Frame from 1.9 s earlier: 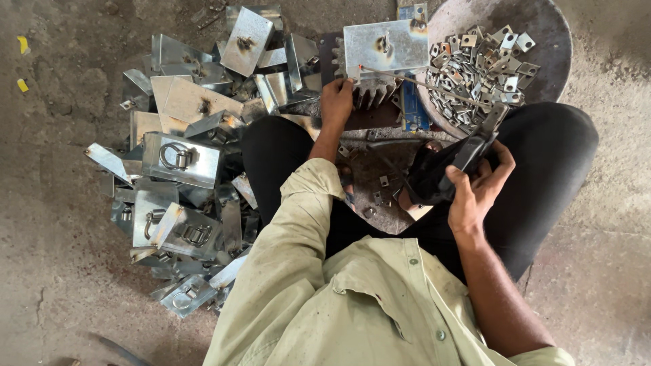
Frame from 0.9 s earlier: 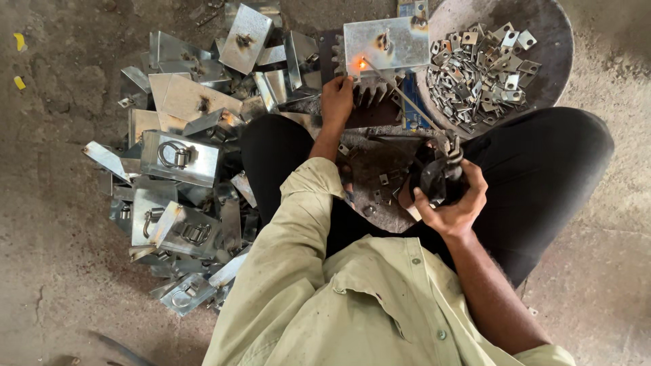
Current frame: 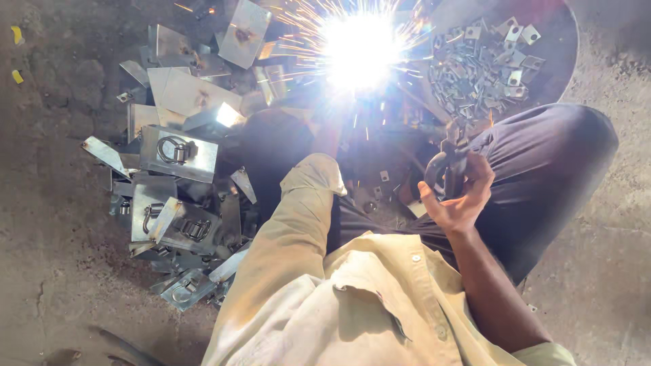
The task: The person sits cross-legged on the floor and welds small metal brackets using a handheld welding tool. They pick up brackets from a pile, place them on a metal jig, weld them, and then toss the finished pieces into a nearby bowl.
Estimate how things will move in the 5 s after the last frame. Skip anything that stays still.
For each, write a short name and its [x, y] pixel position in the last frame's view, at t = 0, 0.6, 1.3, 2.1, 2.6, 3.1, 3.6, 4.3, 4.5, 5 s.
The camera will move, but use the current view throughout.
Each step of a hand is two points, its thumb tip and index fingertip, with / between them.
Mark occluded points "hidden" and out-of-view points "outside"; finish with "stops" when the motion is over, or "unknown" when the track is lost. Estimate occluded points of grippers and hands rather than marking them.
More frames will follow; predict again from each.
black welding electrode holder with rod: [448, 166] [453, 162] [491, 155] [516, 157] [489, 158] [445, 155] [431, 148] [430, 132] [430, 131] [502, 109]
galvanized metal box bracket: [393, 39] [393, 39] [393, 39] [376, 50] [331, 22] [332, 26] [331, 23] [330, 25] [330, 26] [337, 28]
small metal tab with hole: hidden hidden [354, 74] [402, 81] [374, 44] [375, 49] hidden hidden hidden hidden
left hand: [354, 69]/[359, 78] [352, 71]/[357, 81] [323, 41]/[321, 56] [339, 72]/[345, 82] [329, 61]/[325, 54] [328, 61]/[326, 58] [345, 61]/[334, 58] [332, 57]/[334, 55] stops
right hand: [422, 184]/[467, 156] [428, 180]/[478, 150] [457, 170]/[524, 156] [474, 169]/[541, 161] [458, 177]/[521, 149] [424, 166]/[460, 134] [414, 167]/[445, 129] [412, 155]/[445, 111] [412, 155]/[444, 111] [464, 132]/[530, 100]

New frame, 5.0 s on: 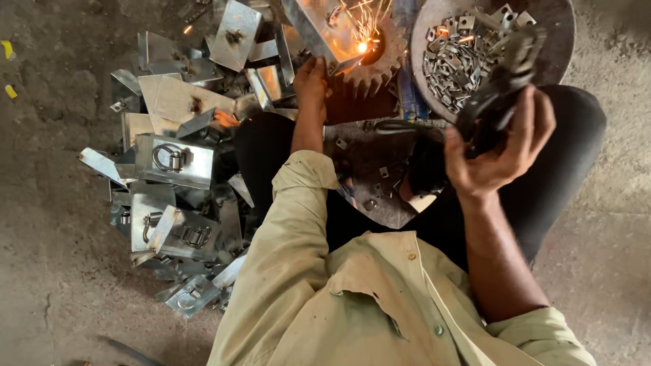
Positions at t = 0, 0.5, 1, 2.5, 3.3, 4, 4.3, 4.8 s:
black welding electrode holder with rod: [493, 102] [503, 99] [522, 108] [458, 131] [506, 112] [544, 94] [537, 95] [532, 113]
galvanized metal box bracket: [325, 27] [319, 28] [302, 43] hidden outside outside hidden hidden
galvanized metal box bracket with ring: [173, 162] [173, 162] [173, 162] [173, 162] [241, 73] [403, 19] stops
small metal tab with hole: hidden [366, 45] [321, 19] hidden hidden hidden hidden hidden
small metal tab with hole: hidden hidden hidden hidden hidden hidden [337, 65] [360, 62]
left hand: [320, 60]/[321, 57] [318, 62]/[321, 58] [274, 30]/[278, 29] [226, 125]/[213, 138] [223, 69]/[221, 73] [334, 30]/[324, 29] [349, 71]/[343, 51] [354, 53]/[353, 52]
right hand: [456, 127]/[522, 90] [465, 120]/[535, 89] [483, 123]/[550, 94] [432, 149]/[480, 103] [543, 102]/[502, 104] [551, 96]/[556, 75] [519, 100]/[564, 75] [484, 128]/[569, 102]

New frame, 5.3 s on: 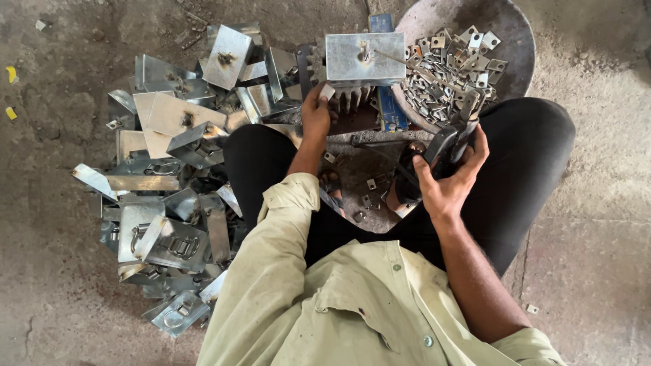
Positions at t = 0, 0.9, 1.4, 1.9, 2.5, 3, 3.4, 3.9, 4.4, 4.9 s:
black welding electrode holder with rod: [450, 147] [444, 169] [421, 162] [419, 161] [418, 160] [407, 169] [400, 172] [396, 172] [466, 124] [492, 113]
left hand: [325, 96]/[326, 82] [329, 89]/[330, 95] [330, 87]/[329, 90] [330, 89]/[331, 93] [330, 90]/[332, 95] [329, 91]/[330, 91] [330, 91]/[329, 94] [333, 96]/[329, 95] [330, 91]/[328, 90] [331, 26]/[314, 15]
right hand: [419, 159]/[481, 127] [409, 186]/[472, 157] [394, 181]/[444, 145] [394, 181]/[442, 144] [393, 181]/[439, 143] [385, 187]/[424, 148] [383, 187]/[417, 148] [380, 188]/[408, 152] [425, 148]/[499, 117] [451, 129]/[525, 110]

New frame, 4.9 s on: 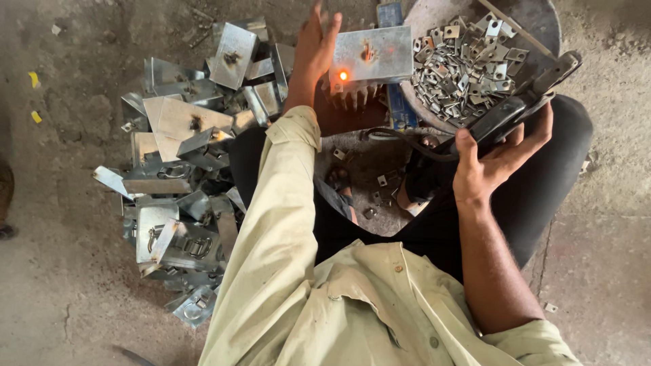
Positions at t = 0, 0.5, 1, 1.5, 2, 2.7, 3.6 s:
black welding electrode holder with rod: [506, 115] [516, 113] [485, 135] [408, 161] [400, 156] [411, 143] [463, 129]
galvanized metal box bracket with ring: [370, 56] [362, 53] [318, 44] [302, 56] [300, 54] [299, 56] [303, 50]
small metal tab with hole: [337, 84] [392, 84] [366, 54] [348, 64] hidden hidden [353, 65]
left hand: [334, 20]/[317, 7] [327, 91]/[343, 94] [314, 77]/[316, 68] [302, 80]/[305, 79] [306, 80]/[308, 80] [308, 82]/[310, 82] [305, 76]/[309, 76]
right hand: [460, 132]/[542, 111] [471, 127]/[546, 109] [443, 150]/[522, 123] [391, 172]/[388, 174] [387, 172]/[408, 131] [395, 169]/[427, 118] [421, 156]/[493, 118]

